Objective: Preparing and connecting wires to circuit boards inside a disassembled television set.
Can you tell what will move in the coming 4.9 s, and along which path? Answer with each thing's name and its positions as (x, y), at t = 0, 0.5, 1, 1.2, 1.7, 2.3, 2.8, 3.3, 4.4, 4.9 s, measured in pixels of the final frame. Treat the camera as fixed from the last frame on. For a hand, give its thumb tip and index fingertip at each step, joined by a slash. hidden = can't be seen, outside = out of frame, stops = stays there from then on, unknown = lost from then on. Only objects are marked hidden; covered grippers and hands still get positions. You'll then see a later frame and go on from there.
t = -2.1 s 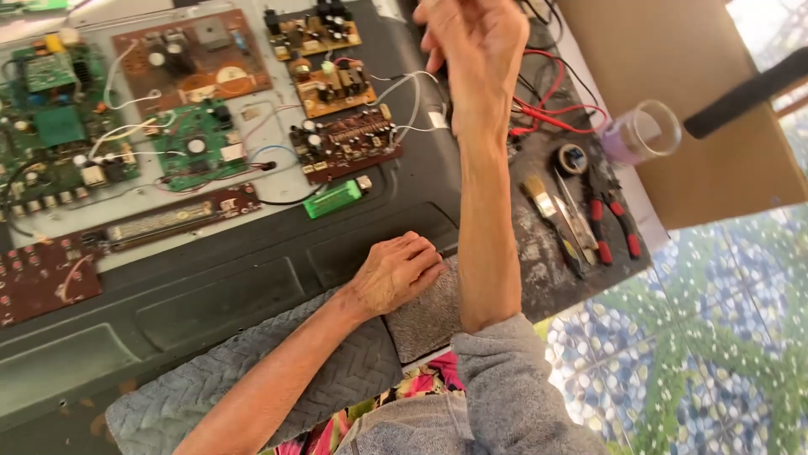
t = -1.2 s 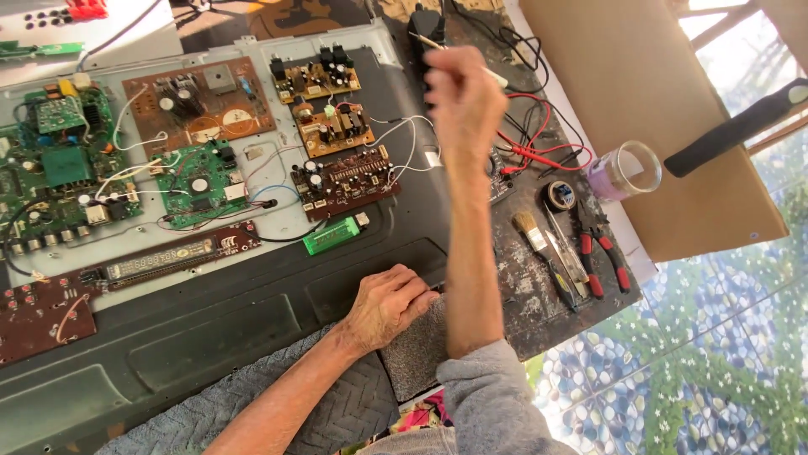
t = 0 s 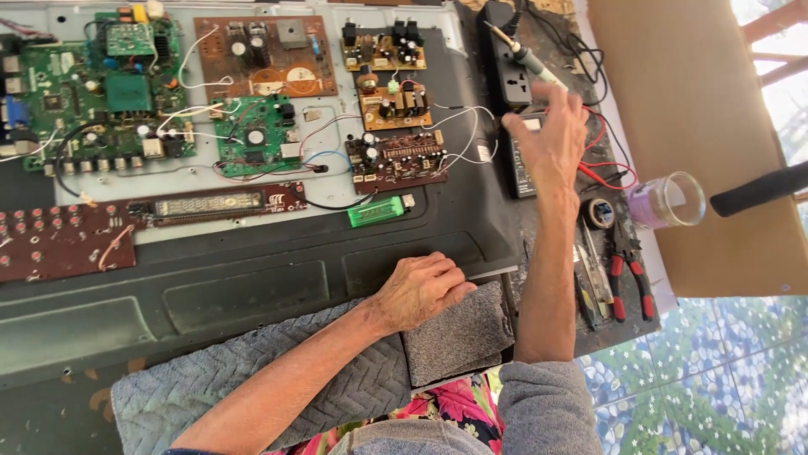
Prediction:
right hand: (510, 120)/(532, 95) (435, 72)/(431, 64) (450, 83)/(448, 73) (452, 93)/(450, 93) (434, 99)/(431, 91) (430, 102)/(431, 89) (421, 109)/(420, 91) (415, 105)/(410, 85) (388, 137)/(382, 135) (383, 140)/(372, 136)

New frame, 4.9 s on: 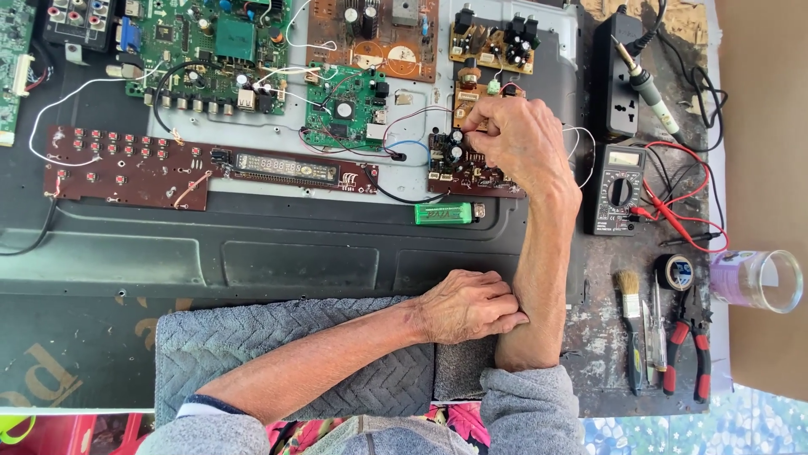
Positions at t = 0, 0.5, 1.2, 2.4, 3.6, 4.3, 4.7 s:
right hand: (475, 142)/(465, 136) (472, 142)/(462, 136) (465, 137)/(461, 132) (461, 150)/(454, 135) (456, 140)/(453, 128) (454, 139)/(450, 133) (456, 141)/(446, 133)

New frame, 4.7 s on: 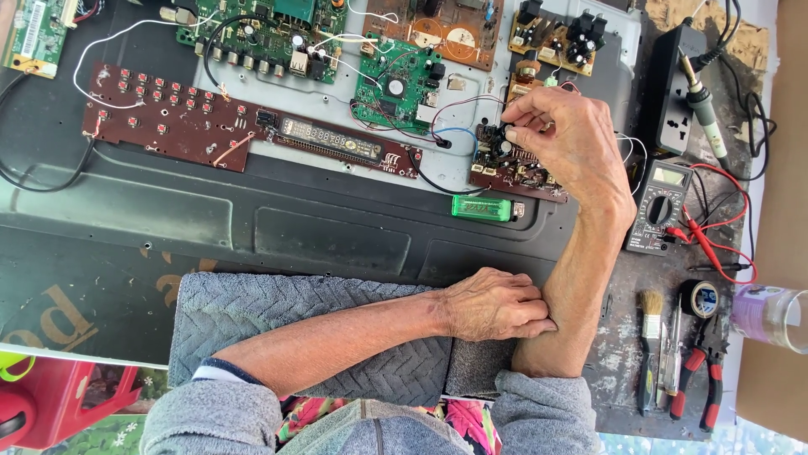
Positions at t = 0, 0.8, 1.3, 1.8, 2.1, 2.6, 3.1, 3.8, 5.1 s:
thin white wire: (640, 145) (640, 145) (640, 145) (640, 145) (640, 145) (640, 145) (640, 145) (640, 145) (660, 130)
right hand: (511, 133)/(503, 124) (519, 133)/(513, 123) (512, 131)/(512, 123) (544, 120)/(544, 119) (549, 120)/(544, 120) (646, 64)/(644, 61) (779, 208)/(735, 212) (746, 260)/(759, 274) (645, 135)/(645, 126)

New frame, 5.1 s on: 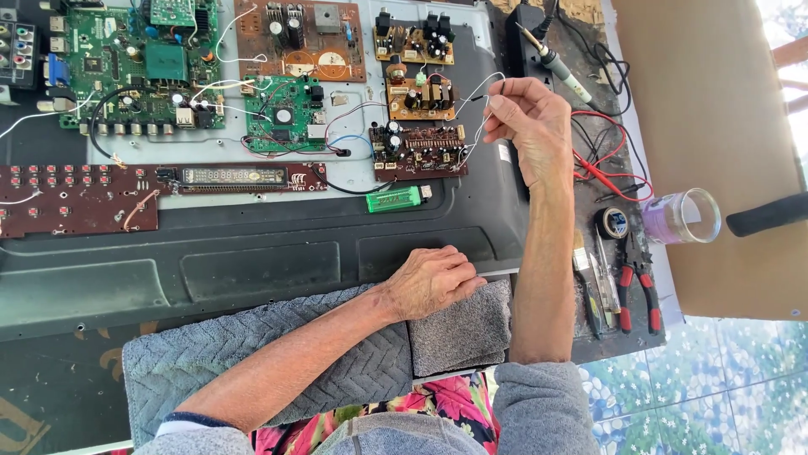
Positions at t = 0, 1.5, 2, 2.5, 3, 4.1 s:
thin white wire: (494, 91) (514, 107) (514, 108) (513, 107) (516, 104) (511, 114)
left hand: (483, 282)/(463, 281) (481, 280)/(462, 282) (481, 281)/(461, 282) (480, 280)/(462, 283) (480, 278)/(461, 282) (473, 258)/(468, 253)
right hand: (490, 98)/(490, 91) (494, 145)/(508, 125) (508, 139)/(514, 124) (498, 146)/(496, 137) (491, 149)/(489, 145) (514, 138)/(512, 136)

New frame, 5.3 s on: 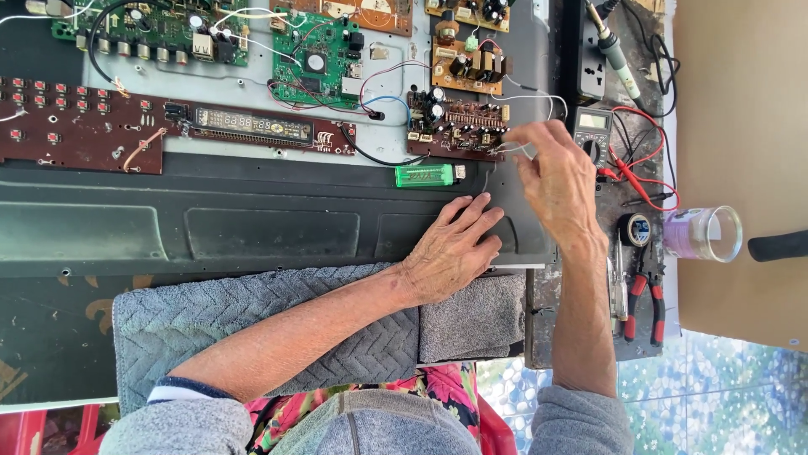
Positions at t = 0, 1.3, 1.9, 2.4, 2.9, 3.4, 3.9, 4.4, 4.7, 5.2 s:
thin white wire: (559, 106) (565, 106) (545, 112) (544, 107) (552, 100) (539, 107) (541, 107) (548, 109) stops
green lighter: (428, 176) (428, 176) (428, 176) (428, 176) (428, 176) (428, 176) (428, 176) (412, 173) stops
left hand: (495, 249)/(486, 245) (495, 251)/(483, 246) (495, 250)/(482, 246) (494, 249)/(481, 246) (493, 251)/(483, 246) (492, 247)/(488, 242) (491, 245)/(495, 223) (489, 239)/(491, 182) (490, 241)/(482, 173) (492, 245)/(482, 172)
right hand: (520, 160)/(508, 141) (547, 157)/(541, 155) (534, 146)/(560, 114) (520, 141)/(520, 141) (506, 147)/(505, 143) (536, 135)/(522, 142) (540, 137)/(527, 142) (540, 141)/(524, 150) (537, 145)/(521, 154) (516, 155)/(504, 168)

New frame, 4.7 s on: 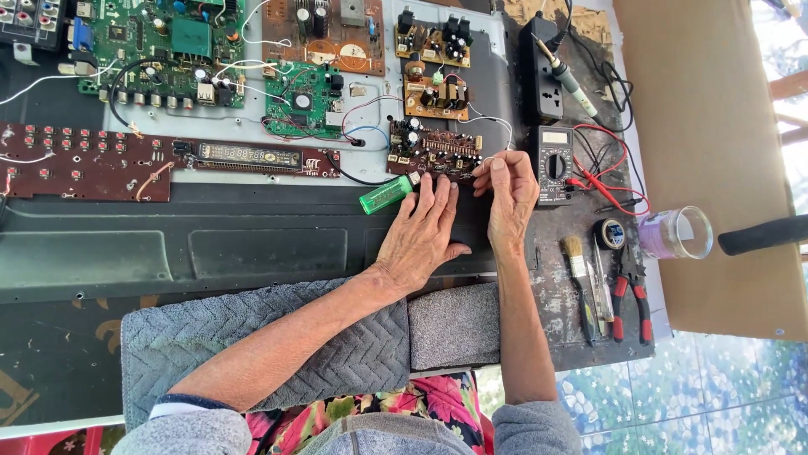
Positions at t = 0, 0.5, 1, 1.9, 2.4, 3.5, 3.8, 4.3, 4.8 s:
thin white wire: (508, 126) (505, 127) (500, 127) stops
right hand: (498, 157)/(487, 167) (480, 166)/(472, 179) (480, 169)/(472, 179) (473, 173)/(469, 182) (472, 176)/(469, 184) (480, 175)/(477, 184) (483, 175)/(478, 183) (494, 175)/(487, 181) (503, 174)/(497, 183)

